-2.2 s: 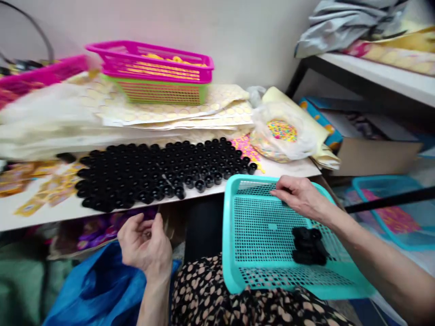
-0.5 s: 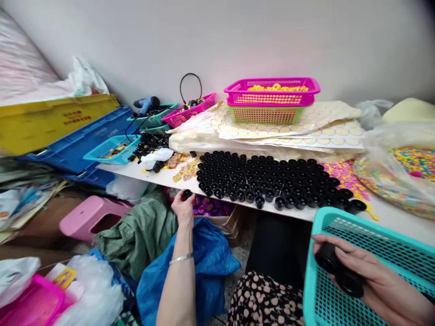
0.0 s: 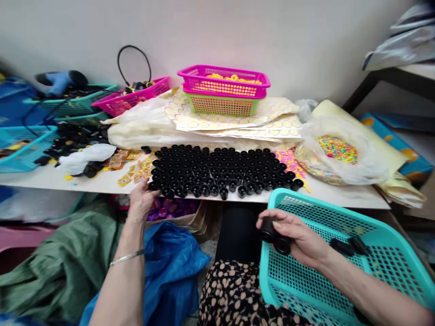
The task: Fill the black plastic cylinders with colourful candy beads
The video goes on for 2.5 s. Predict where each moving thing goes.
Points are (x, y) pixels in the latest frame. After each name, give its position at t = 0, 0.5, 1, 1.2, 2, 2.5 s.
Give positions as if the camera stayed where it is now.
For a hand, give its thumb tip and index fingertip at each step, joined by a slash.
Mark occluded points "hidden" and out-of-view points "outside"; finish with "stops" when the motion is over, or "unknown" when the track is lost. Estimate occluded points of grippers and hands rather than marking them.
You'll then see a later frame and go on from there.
black plastic cylinder: (268, 229) (273, 228) (265, 242) (252, 240) (145, 181) (146, 176)
black plastic cylinder: (282, 244) (285, 239) (285, 249) (272, 244) (273, 234) (247, 226)
left hand: (160, 191)/(152, 179) (264, 233)/(278, 220) (268, 251)/(272, 215) (264, 252)/(261, 224) (150, 184)/(151, 177) (198, 211)/(199, 192)
right hand: (276, 225)/(265, 217) (275, 217)/(270, 221) (269, 225)/(263, 224) (258, 222)/(256, 230) (272, 243)/(266, 233) (251, 234)/(249, 224)

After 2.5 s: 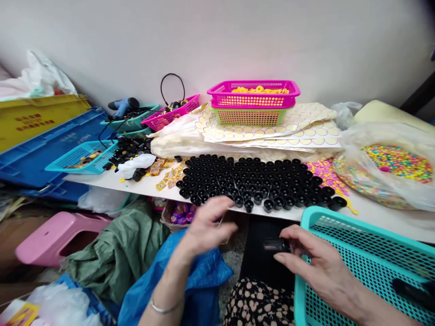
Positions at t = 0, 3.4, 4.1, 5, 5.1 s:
black plastic cylinder: hidden (391, 262) (223, 219) (175, 193) (174, 192)
left hand: (224, 222)/(226, 203) (234, 208)/(230, 200) (231, 224)/(222, 214) (174, 194)/(169, 191) (173, 192)/(167, 189)
right hand: (280, 255)/(279, 243) (400, 276)/(390, 258) (370, 274)/(363, 263) (208, 219)/(197, 211) (199, 212)/(189, 203)

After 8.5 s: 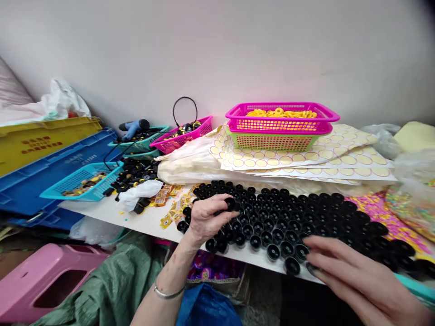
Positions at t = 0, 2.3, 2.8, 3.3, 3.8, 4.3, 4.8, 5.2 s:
turquoise plastic basket: (418, 290) (418, 290) (418, 290) (418, 290) (418, 290) (418, 290) outside hidden
black plastic cylinder: hidden outside outside outside outside (432, 313) outside outside
right hand: (318, 269)/(302, 255) outside outside unknown

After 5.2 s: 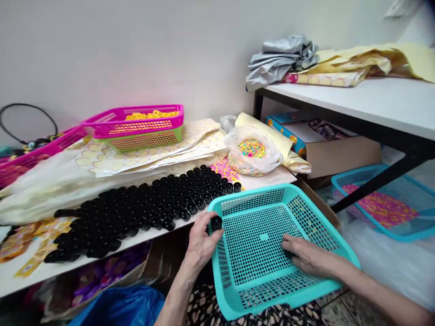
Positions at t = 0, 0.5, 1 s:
turquoise plastic basket: (273, 246) (303, 250) (297, 236)
black plastic cylinder: (215, 223) (234, 219) (210, 211)
black plastic cylinder: (289, 251) (299, 235) (219, 202)
left hand: (223, 229)/(221, 215) (243, 222)/(234, 210) (214, 213)/(208, 206)
right hand: (300, 261)/(283, 255) (302, 245)/(296, 237) (228, 206)/(224, 204)

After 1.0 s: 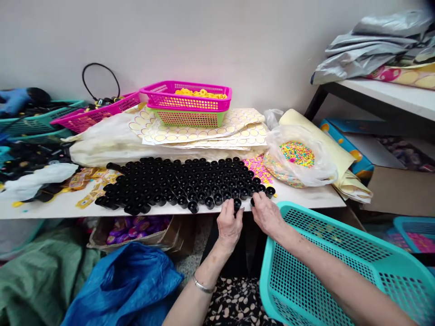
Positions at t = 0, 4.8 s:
black plastic cylinder: (237, 206) (237, 195)
black plastic cylinder: (254, 202) (250, 192)

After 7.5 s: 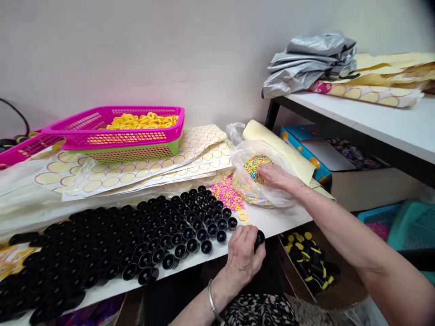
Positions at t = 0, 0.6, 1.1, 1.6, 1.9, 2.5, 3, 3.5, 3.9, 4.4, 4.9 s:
small pink scoop: (257, 178) (254, 177) (258, 173) (254, 177) (260, 179) (252, 177) (252, 175) (252, 178) (253, 174) (231, 207) (234, 194)
black plastic cylinder: (259, 238) (246, 227) (250, 183) (250, 185) (255, 227) (243, 223) stops
left hand: (255, 240)/(258, 238) (246, 231)/(249, 223) (251, 190)/(253, 183) (252, 191)/(252, 184) (251, 230)/(255, 224) (247, 230)/(243, 217) (220, 263)/(225, 255) (214, 262)/(219, 255) (215, 257)/(218, 249) stops

